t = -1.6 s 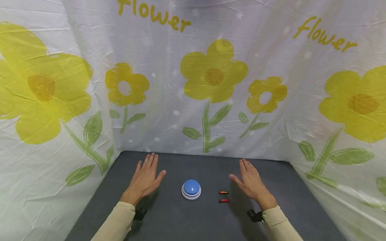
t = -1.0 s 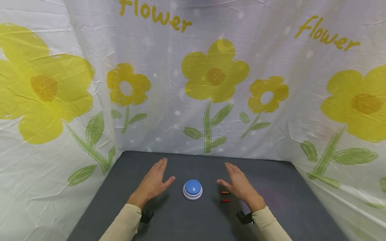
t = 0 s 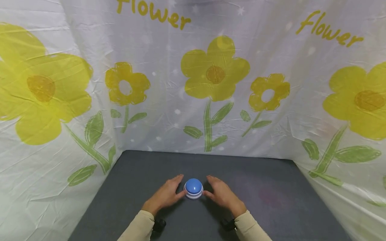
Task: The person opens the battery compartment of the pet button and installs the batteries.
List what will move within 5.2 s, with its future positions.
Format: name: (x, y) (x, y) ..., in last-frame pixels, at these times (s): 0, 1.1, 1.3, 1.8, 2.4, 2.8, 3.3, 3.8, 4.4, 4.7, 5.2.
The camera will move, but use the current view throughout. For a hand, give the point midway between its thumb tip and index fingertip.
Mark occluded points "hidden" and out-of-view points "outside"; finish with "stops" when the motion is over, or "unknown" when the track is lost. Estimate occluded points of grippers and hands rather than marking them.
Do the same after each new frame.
round blue and white pet button: (194, 189) (193, 189) (193, 188) (192, 185) (192, 174) (193, 169) (193, 167) (193, 169) (193, 174) (192, 180) (192, 188)
white battery cover: hidden hidden hidden hidden hidden hidden hidden (193, 164) (193, 169) (193, 175) (192, 182)
left hand: (182, 183) (186, 187) (186, 186) (185, 183) (183, 174) (183, 168) (182, 164) (183, 165) (182, 171) (182, 176) (182, 185)
right hand: (201, 183) (195, 189) (195, 189) (194, 184) (198, 174) (198, 170) (197, 166) (196, 167) (195, 174) (195, 179) (195, 188)

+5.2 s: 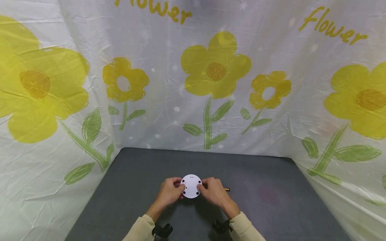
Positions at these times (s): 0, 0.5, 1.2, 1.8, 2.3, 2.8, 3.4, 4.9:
round blue and white pet button: (191, 186) (190, 193) stops
white battery cover: (191, 181) (191, 188) (191, 188) (191, 187) (189, 187) (189, 188) (189, 188) (210, 174)
left hand: (181, 183) (180, 191) stops
right hand: (194, 186) (193, 191) (194, 193) (194, 186) (187, 186) (187, 187) (185, 187) (207, 171)

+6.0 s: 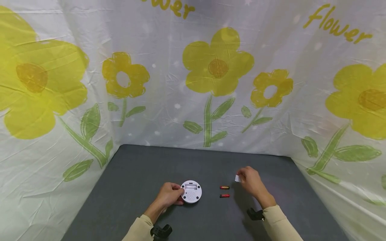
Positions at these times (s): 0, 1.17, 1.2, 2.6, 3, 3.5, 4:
white battery cover: (238, 178) (244, 190) (244, 190) hidden (248, 191) stops
red and black battery: (225, 187) (225, 187) (225, 187) (223, 186) (223, 187) (220, 183) (212, 179)
right hand: (234, 175) (241, 187) (241, 187) (223, 186) (220, 187) (217, 183) (209, 179)

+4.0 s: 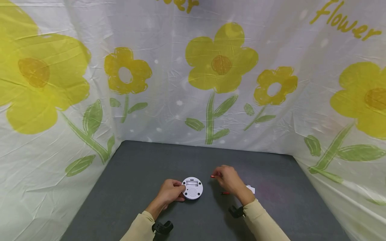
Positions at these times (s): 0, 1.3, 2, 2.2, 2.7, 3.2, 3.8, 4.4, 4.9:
red and black battery: (213, 177) (194, 180) (191, 182) stops
right hand: (211, 176) (193, 179) (189, 181) (188, 181) (194, 177) (194, 180) stops

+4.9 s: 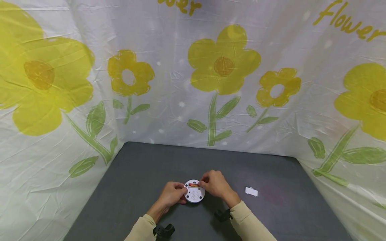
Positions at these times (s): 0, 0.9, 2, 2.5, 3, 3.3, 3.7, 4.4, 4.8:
red and black battery: hidden (228, 195) (225, 195) (224, 195) (221, 193) (216, 188) (210, 183) (196, 182) (190, 184)
right hand: (197, 183) (212, 181) (221, 193) (223, 193) (220, 191) (214, 186) (207, 183) (192, 182) (188, 183)

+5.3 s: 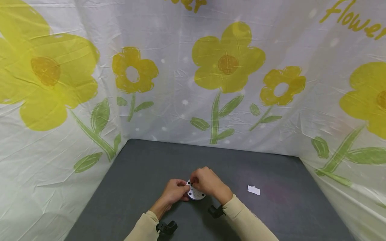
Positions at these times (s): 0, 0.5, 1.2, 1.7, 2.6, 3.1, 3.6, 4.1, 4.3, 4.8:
red and black battery: (192, 184) (194, 185) (193, 185) (192, 184) (205, 208) stops
right hand: (190, 183) (193, 180) (192, 184) (192, 184) (196, 184) (197, 186) (197, 185) (205, 185) (208, 188) (207, 203)

